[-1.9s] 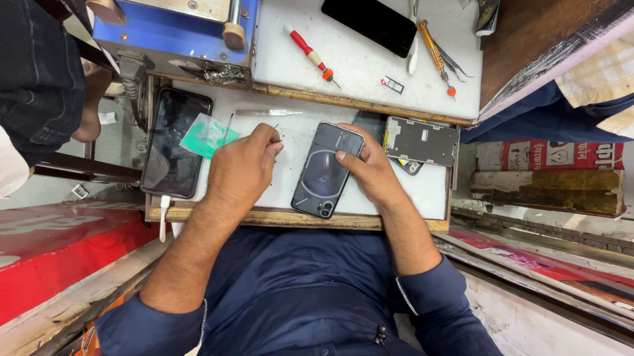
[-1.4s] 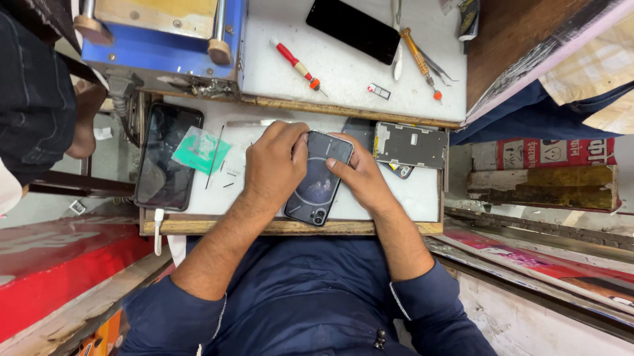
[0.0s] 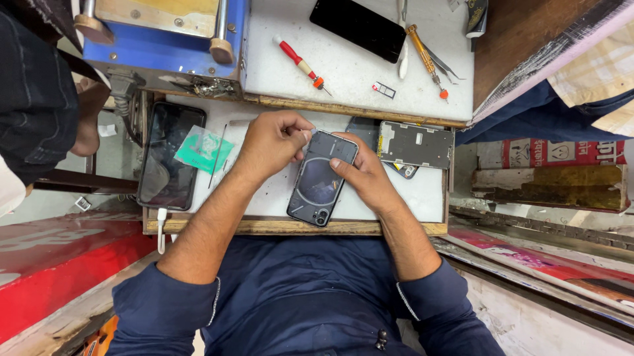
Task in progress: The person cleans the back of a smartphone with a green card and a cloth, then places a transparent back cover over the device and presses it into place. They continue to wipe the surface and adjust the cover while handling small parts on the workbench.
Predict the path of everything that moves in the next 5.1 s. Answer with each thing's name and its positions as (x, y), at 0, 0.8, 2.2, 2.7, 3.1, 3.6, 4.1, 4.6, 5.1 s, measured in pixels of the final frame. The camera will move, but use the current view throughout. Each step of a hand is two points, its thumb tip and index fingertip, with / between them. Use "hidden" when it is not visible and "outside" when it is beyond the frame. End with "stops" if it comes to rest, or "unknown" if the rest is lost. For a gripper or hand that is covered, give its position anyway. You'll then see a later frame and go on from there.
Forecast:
left hand: (311, 134)/(313, 131) (296, 127)/(306, 118) (293, 136)/(300, 125) (302, 135)/(307, 123) (300, 140)/(309, 126) (307, 130)/(310, 124) (309, 136)/(310, 126) (318, 138)/(314, 130) (274, 152)/(270, 147)

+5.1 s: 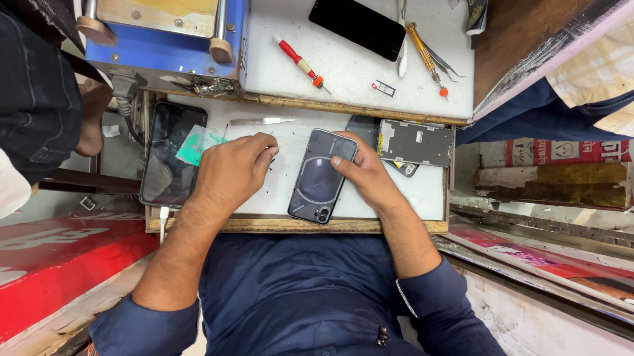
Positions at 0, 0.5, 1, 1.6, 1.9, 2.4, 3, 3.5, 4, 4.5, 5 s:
grey smartphone with ring pattern: (323, 176) (323, 162) (326, 181) (325, 180) (326, 181) (327, 181) (325, 181) (331, 181) (332, 182) (334, 183) (325, 182)
left hand: (275, 151)/(271, 146) (258, 169)/(256, 162) (264, 177)/(264, 169) (272, 177)/(284, 167) (273, 180)/(282, 169) (280, 174)/(285, 172) (299, 192)/(306, 182) (320, 191)/(322, 181) (322, 188)/(318, 180) (325, 187)/(324, 190) (261, 187)/(269, 175)
right hand: (333, 161)/(329, 138) (354, 159)/(351, 130) (367, 190)/(373, 163) (306, 209)/(312, 176) (298, 210)/(307, 175) (316, 175)/(312, 173) (356, 174)/(340, 160) (350, 172)/(336, 157) (350, 171)/(335, 155) (347, 172)/(336, 158) (377, 174)/(368, 170)

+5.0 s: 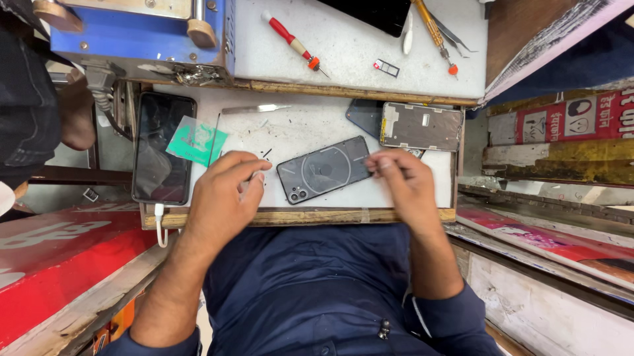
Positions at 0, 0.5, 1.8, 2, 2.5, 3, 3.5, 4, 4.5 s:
small flat metal blade: (254, 176) hidden hidden (255, 173) (236, 149) (246, 184) stops
left hand: (260, 178)/(267, 164) (359, 225)/(365, 211) (259, 183)/(259, 174) (261, 177)/(258, 167) (244, 147)/(240, 135) (172, 154)/(158, 137) (202, 153)/(183, 121) (183, 147)/(174, 131) (180, 144)/(177, 129)
right hand: (381, 159)/(372, 155) (394, 155)/(387, 155) (411, 158)/(402, 153) (411, 163)/(400, 150) (406, 158)/(393, 147) (410, 156)/(396, 148) (405, 162)/(398, 147) (404, 162)/(394, 148) (400, 167)/(388, 154)

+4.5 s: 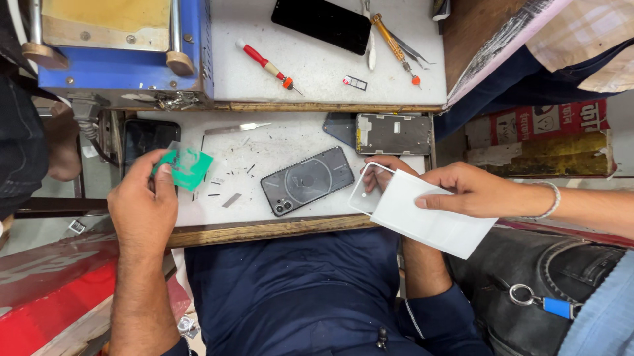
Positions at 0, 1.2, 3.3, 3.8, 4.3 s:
green plastic card: (185, 166) (217, 153) stops
left hand: (166, 167)/(162, 153) (207, 145)/(193, 130) unknown
right hand: (380, 173)/(368, 162) (374, 168)/(364, 161) (384, 182)/(328, 160) (372, 198)/(362, 200) (342, 158)/(335, 143)

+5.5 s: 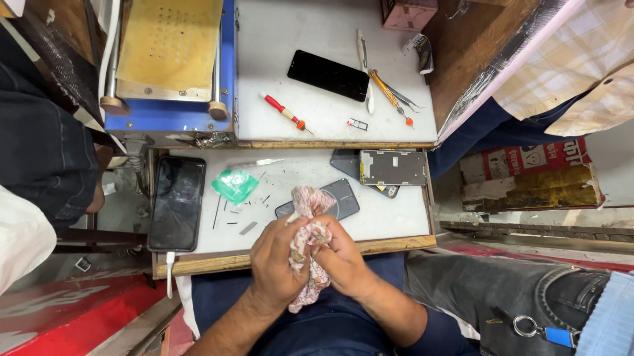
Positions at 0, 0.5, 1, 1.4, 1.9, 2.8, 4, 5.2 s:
pink floral cloth: (309, 242) (259, 240) (293, 251) (307, 245) (300, 235) (262, 288) (267, 270) (398, 51)
left hand: (314, 241)/(301, 215) (264, 232)/(252, 218) (281, 235)/(283, 240) (320, 268)/(298, 230) (305, 244)/(288, 219) (279, 301)/(261, 275) (269, 275)/(269, 252) (295, 267)/(298, 239)
right hand: (317, 240)/(308, 229) (337, 210)/(298, 215) (291, 274)/(292, 270) (315, 236)/(294, 236) (306, 229)/(291, 223) (271, 281)/(267, 289) (284, 277)/(277, 239) (336, 219)/(331, 206)

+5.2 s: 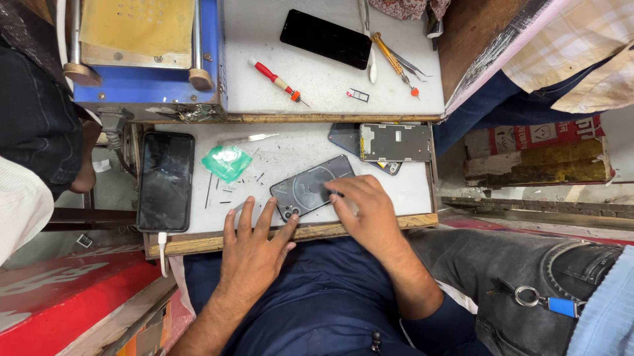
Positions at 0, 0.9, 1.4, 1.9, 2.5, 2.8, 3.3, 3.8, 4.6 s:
transparent phone back cover: (546, 246) (546, 246) (546, 246) (546, 246) (546, 246) (546, 246) (546, 246) (546, 246) (376, 228)
left hand: (294, 244)/(296, 217) (283, 228)/(277, 209) (287, 228)/(274, 192) (288, 226)/(276, 189) (274, 212)/(269, 180) (284, 217)/(279, 192) (265, 209)/(258, 191) (284, 228)/(279, 206) (314, 229)/(323, 233)
right hand: (335, 197)/(330, 183) (326, 202)/(322, 190) (322, 195)/(323, 195) (320, 186)/(327, 188) (323, 196)/(325, 193) (366, 190)/(362, 185) (615, 226)/(571, 219) (559, 189)/(523, 191) (449, 188)/(400, 190)

